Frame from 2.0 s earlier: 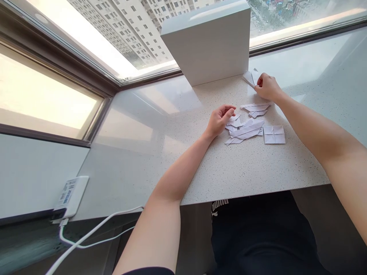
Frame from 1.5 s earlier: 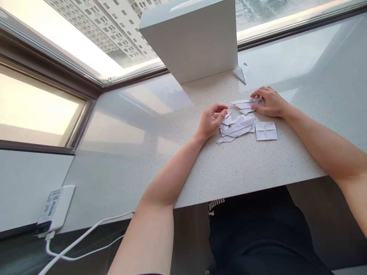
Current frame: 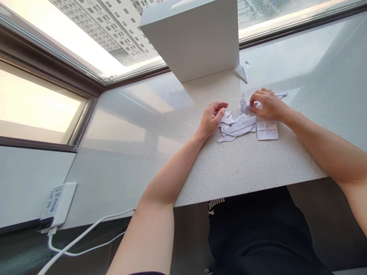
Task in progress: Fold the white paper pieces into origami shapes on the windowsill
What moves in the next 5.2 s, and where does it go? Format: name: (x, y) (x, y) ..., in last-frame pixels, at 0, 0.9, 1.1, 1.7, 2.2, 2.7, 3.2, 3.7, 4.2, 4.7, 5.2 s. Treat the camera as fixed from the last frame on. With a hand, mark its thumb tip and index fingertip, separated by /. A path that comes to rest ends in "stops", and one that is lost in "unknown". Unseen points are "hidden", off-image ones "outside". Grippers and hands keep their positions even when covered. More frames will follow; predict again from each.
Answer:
folded paper butterfly: (247, 105) (223, 102) (222, 102) (221, 101) (223, 102) (232, 108) (222, 101) (223, 101) (226, 103) hidden hidden
folded paper butterfly: (227, 118) (227, 118) (227, 118) (227, 119) (231, 108) (233, 109) (223, 101) (224, 102) (227, 103) hidden hidden
folded paper butterfly: (224, 126) (224, 126) (224, 126) (224, 126) (224, 126) (224, 126) (224, 126) (228, 123) (231, 111) (232, 107) (233, 107)
left hand: (227, 106)/(228, 106) (222, 100)/(220, 106) (221, 99)/(219, 106) (219, 99)/(220, 104) (221, 101)/(221, 111) (231, 112)/(229, 113) (223, 101)/(221, 104) (222, 102)/(221, 104) (226, 104)/(224, 107) (230, 108)/(227, 109) (232, 110)/(230, 110)
right hand: (246, 110)/(246, 108) (237, 119)/(231, 107) (235, 126)/(229, 125) (233, 128)/(232, 130) (237, 118)/(233, 118) (240, 108)/(238, 106) (231, 123)/(225, 117) (231, 126)/(230, 122) (233, 113)/(235, 112) (235, 103)/(237, 102) (233, 106)/(237, 97)

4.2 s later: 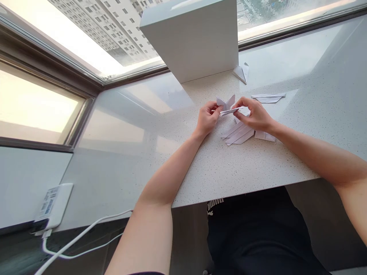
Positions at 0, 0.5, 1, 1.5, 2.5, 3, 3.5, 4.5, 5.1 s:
folded paper butterfly: (230, 112) (231, 107) (232, 107) (231, 109) (231, 110) (231, 110) (231, 110) (254, 97) (247, 88)
left hand: (225, 105)/(223, 107) (229, 108)/(226, 109) (231, 111)/(229, 110) (233, 111)/(230, 113) (228, 113)/(229, 113) stops
right hand: (232, 114)/(233, 113) (234, 104)/(236, 102) (232, 106)/(236, 98) (234, 108)/(235, 108) (237, 109)/(236, 112) (237, 110)/(237, 112) (238, 109)/(235, 112) (254, 96)/(258, 98) (249, 88)/(252, 89)

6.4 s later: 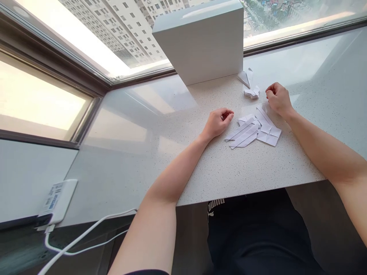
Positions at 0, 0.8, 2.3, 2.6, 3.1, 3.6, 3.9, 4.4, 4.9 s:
long folded paper boat: (263, 118) (263, 118) (258, 117) (254, 117) (243, 111) (243, 112) (241, 109) stops
long folded paper boat: (240, 131) (239, 131) (235, 106) (237, 107) (239, 110) hidden hidden hidden hidden
long folded paper boat: (245, 139) (245, 139) (245, 139) (245, 139) (245, 139) (245, 139) (245, 139) (246, 143) (241, 122)
left hand: (232, 115)/(233, 116) (238, 122)/(239, 118) (225, 103)/(224, 108) (226, 105)/(226, 108) (228, 108)/(230, 106) (234, 116)/(235, 110) (230, 109)/(231, 108) stops
right hand: (264, 91)/(262, 93) (250, 117)/(247, 115) (260, 127)/(265, 120) (253, 120)/(258, 116) (250, 109)/(250, 108) (250, 110)/(252, 108) (249, 112)/(250, 104) (254, 139)/(257, 132) (250, 120)/(256, 117)

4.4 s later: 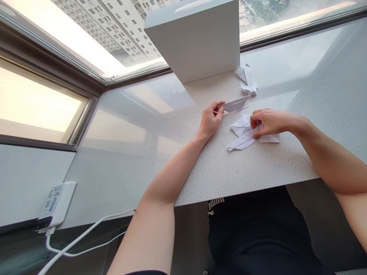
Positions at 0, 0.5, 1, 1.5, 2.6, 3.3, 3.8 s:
long folded paper boat: (244, 141) (237, 120) (239, 108) (241, 108) (242, 108) (242, 107) (273, 73)
left hand: (225, 105)/(225, 104) (226, 107)/(228, 105) (229, 113)/(231, 105) (229, 114)/(233, 107) (227, 113)/(230, 110) stops
right hand: (253, 137)/(256, 130) (248, 118)/(254, 114) (249, 104)/(255, 104) (250, 105)/(254, 101) (251, 107)/(254, 104) (252, 105)/(256, 104) (288, 74)/(291, 70)

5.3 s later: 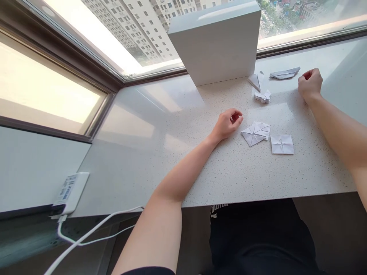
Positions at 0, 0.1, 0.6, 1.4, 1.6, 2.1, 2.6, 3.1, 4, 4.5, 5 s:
folded paper square: (253, 134) (253, 134) (253, 131) (243, 114) (240, 110) (241, 114) (247, 120) stops
folded paper square: (264, 131) (264, 131) (264, 131) (262, 124) (260, 127) (259, 126) (258, 124) (260, 121) (251, 119) stops
left hand: (241, 118)/(241, 119) (243, 119)/(243, 121) (255, 141)/(246, 129) (240, 111)/(237, 114) (236, 107)/(235, 111) (239, 110)/(235, 110) (246, 114)/(246, 117) (244, 112)/(245, 116) (243, 114)/(242, 114) stops
right hand: (302, 80)/(299, 76) (292, 91)/(292, 88) (263, 127)/(264, 125) (261, 130)/(263, 123) (261, 126)/(263, 122) (262, 124)/(263, 120) (259, 119)/(259, 117) (261, 116)/(263, 114) (274, 144)/(272, 133) (270, 141)/(273, 138) (272, 144)/(272, 138)

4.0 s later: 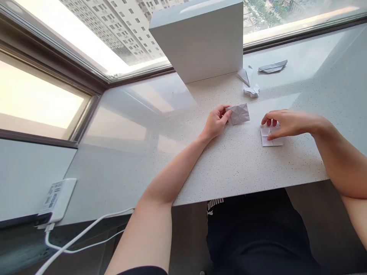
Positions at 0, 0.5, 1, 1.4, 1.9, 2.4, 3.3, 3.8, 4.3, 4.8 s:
folded paper square with cross creases: (272, 137) (273, 138) (272, 138) (266, 133) (243, 114) (242, 114) (245, 118) stops
left hand: (233, 109)/(233, 110) (234, 110)/(233, 110) (234, 110)/(234, 110) (234, 110)/(233, 110) (235, 111)/(235, 112) (234, 109)/(234, 110) (239, 120)/(242, 116) (241, 123)/(243, 121) (240, 123)/(241, 122) (239, 123)/(237, 125)
right hand: (265, 138)/(263, 128) (260, 135)/(265, 133) (263, 138)/(263, 132) (258, 130)/(263, 130) (252, 122)/(245, 117) (249, 121)/(244, 118) (250, 122)/(254, 120) (251, 121)/(253, 119) (250, 121)/(253, 119) (251, 122)/(257, 123)

